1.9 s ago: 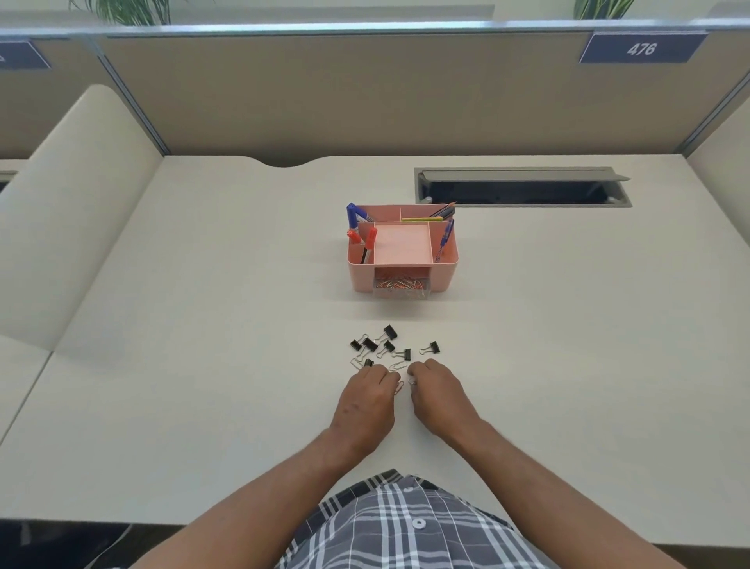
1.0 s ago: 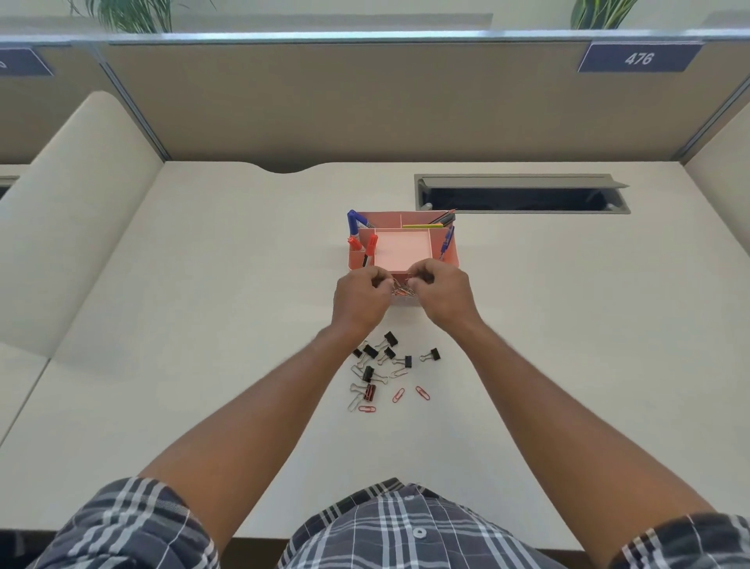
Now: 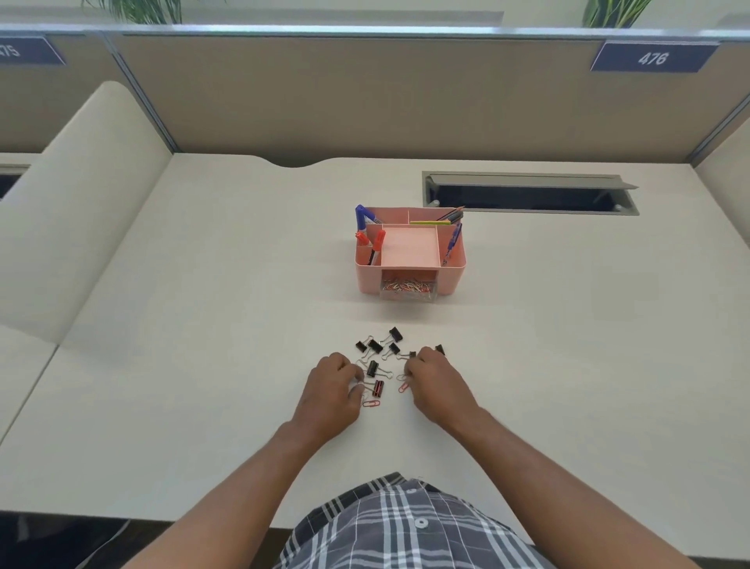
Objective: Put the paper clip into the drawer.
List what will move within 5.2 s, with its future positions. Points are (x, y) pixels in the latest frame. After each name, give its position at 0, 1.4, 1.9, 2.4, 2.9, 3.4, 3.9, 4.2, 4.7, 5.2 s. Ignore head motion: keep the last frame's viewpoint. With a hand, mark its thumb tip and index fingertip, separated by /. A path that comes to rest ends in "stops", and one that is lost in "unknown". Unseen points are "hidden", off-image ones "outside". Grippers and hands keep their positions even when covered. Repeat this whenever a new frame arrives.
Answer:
silver paper clip: (403, 377) hidden (391, 399) (422, 341) hidden hidden hidden hidden hidden hidden
left hand: (358, 387)/(360, 378) (350, 373)/(349, 364) (358, 368)/(355, 368) (356, 337)/(359, 341) (390, 274)/(397, 271) (362, 397)/(365, 381) (364, 400)/(372, 400) (358, 409)/(373, 403) (360, 398)/(373, 382) (361, 396)/(372, 380)
right hand: (418, 376)/(412, 377) (388, 392)/(392, 394) (411, 402)/(402, 398) (431, 340)/(430, 347) (425, 274)/(419, 276) (437, 382)/(425, 371) (424, 387)/(413, 381) (419, 387)/(419, 385) (428, 388)/(423, 389) (425, 385)/(420, 383)

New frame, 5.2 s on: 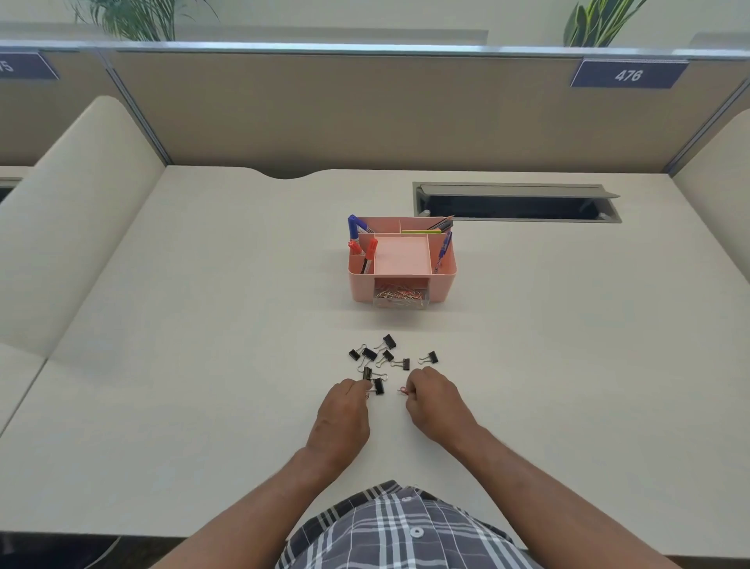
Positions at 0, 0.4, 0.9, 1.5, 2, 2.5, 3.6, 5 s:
black binder clip: (405, 364) (405, 364) (405, 364) (405, 364) (405, 364) (405, 364) (424, 375) (422, 375)
left hand: (355, 404)/(366, 387) (361, 386)/(368, 378) (385, 280)/(394, 270) (364, 313)/(374, 295) (364, 316)/(374, 297) (348, 329)/(352, 315) (351, 373)/(362, 353) (379, 287)/(363, 266)
right hand: (419, 391)/(414, 390) (419, 388)/(412, 386) (421, 286)/(412, 288) (412, 386)/(419, 390) (415, 377)/(413, 384) (416, 279)/(407, 280) (455, 387)/(440, 370) (423, 288)/(443, 276)

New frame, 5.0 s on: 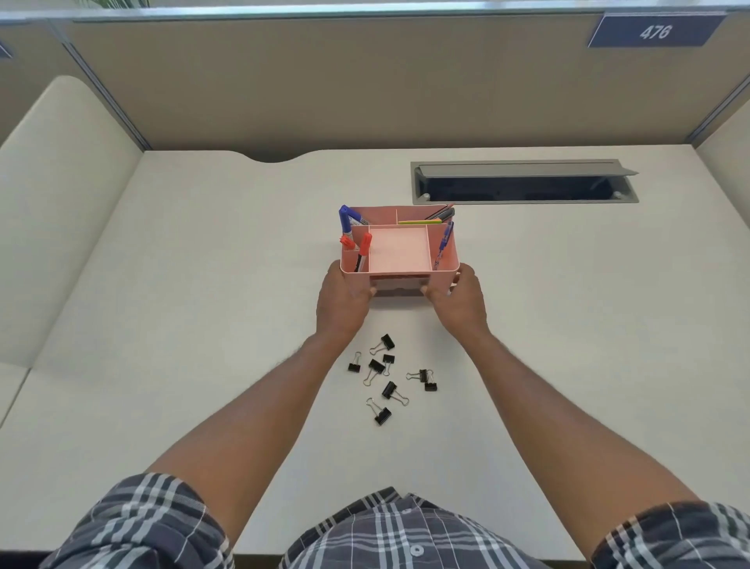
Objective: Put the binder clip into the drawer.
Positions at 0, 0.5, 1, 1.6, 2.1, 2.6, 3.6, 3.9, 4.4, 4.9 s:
clear plastic drawer: (398, 292) (398, 292) (395, 299) (400, 314) stops
black binder clip: (387, 343) (387, 343) (387, 343) (387, 343) (394, 353) (411, 329) (420, 318) stops
black binder clip: (354, 366) (354, 366) hidden hidden (356, 369) (365, 341) (387, 322) stops
black binder clip: (376, 367) (376, 367) (376, 367) (376, 367) (376, 367) (376, 367) (377, 369) (375, 365) (393, 305) (395, 311)
black binder clip: (388, 359) (388, 359) (388, 359) (388, 359) (388, 359) (388, 359) (393, 365) (396, 364) (408, 305) (404, 301)
left hand: (374, 285)/(357, 263) (360, 309)/(336, 289) (359, 332)/(359, 306) (353, 356)/(352, 333) (355, 367)/(354, 364) (365, 346)/(364, 331) (374, 374)/(372, 370) (368, 370)/(373, 361) (388, 315)/(399, 299) (388, 347)/(395, 332)
right hand: (422, 285)/(444, 271) (420, 311)/(420, 292) (416, 324)/(404, 304) (412, 355)/(400, 337) (414, 361)/(402, 358) (412, 337)/(413, 331) (396, 365)/(400, 369) (403, 364)/(405, 363) (415, 311)/(405, 303) (436, 332)/(425, 326)

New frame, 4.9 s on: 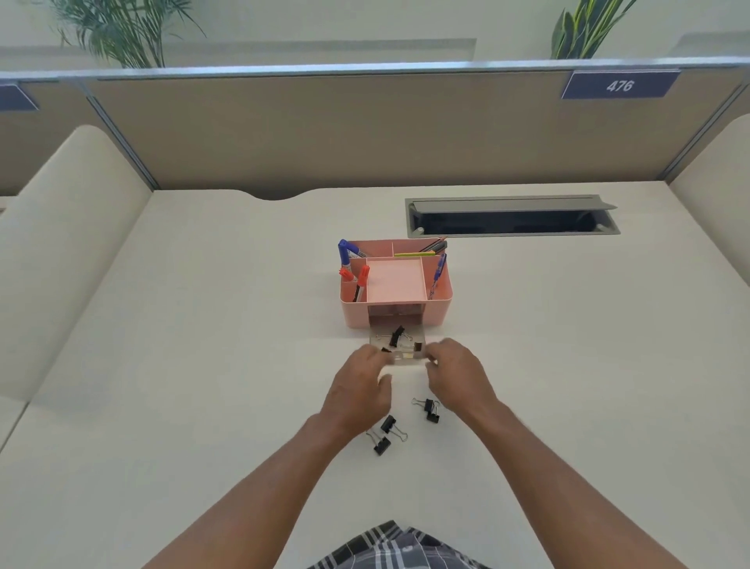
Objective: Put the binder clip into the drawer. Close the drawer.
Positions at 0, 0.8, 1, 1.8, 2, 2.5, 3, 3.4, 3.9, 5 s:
clear plastic drawer: (397, 343) (397, 343) (397, 343) (397, 343) (397, 343) (397, 343) (397, 343) (397, 343) (397, 343) (395, 316)
black binder clip: (428, 405) (417, 397) (404, 394) (413, 342) (404, 329) (403, 343) (403, 343) hidden hidden hidden
black binder clip: (432, 418) (423, 404) (412, 400) (424, 341) hidden hidden hidden hidden hidden hidden
black binder clip: (389, 424) (387, 422) (389, 406) (383, 411) (383, 411) (382, 410) (404, 385) (404, 325) (402, 339) hidden
black binder clip: (382, 446) (382, 446) (382, 446) (382, 446) (382, 446) (360, 440) (375, 398) (395, 329) (395, 335) hidden
left hand: (386, 376)/(393, 360) (390, 425)/(393, 406) (391, 407)/(392, 391) (387, 349)/(398, 343) (384, 336)/(395, 324) (366, 450)/(362, 417) (373, 406)/(379, 384) (393, 336)/(402, 324) (377, 365)/(343, 318) (370, 313)/(357, 288)
right hand: (433, 360)/(422, 354) (423, 405)/(418, 394) (413, 401)/(404, 385) (417, 345)/(407, 328) (410, 332)/(399, 316) (387, 414)/(385, 393) (411, 394)/(406, 386) (407, 327)/(399, 326) (427, 361)/(457, 314) (419, 317)/(440, 307)

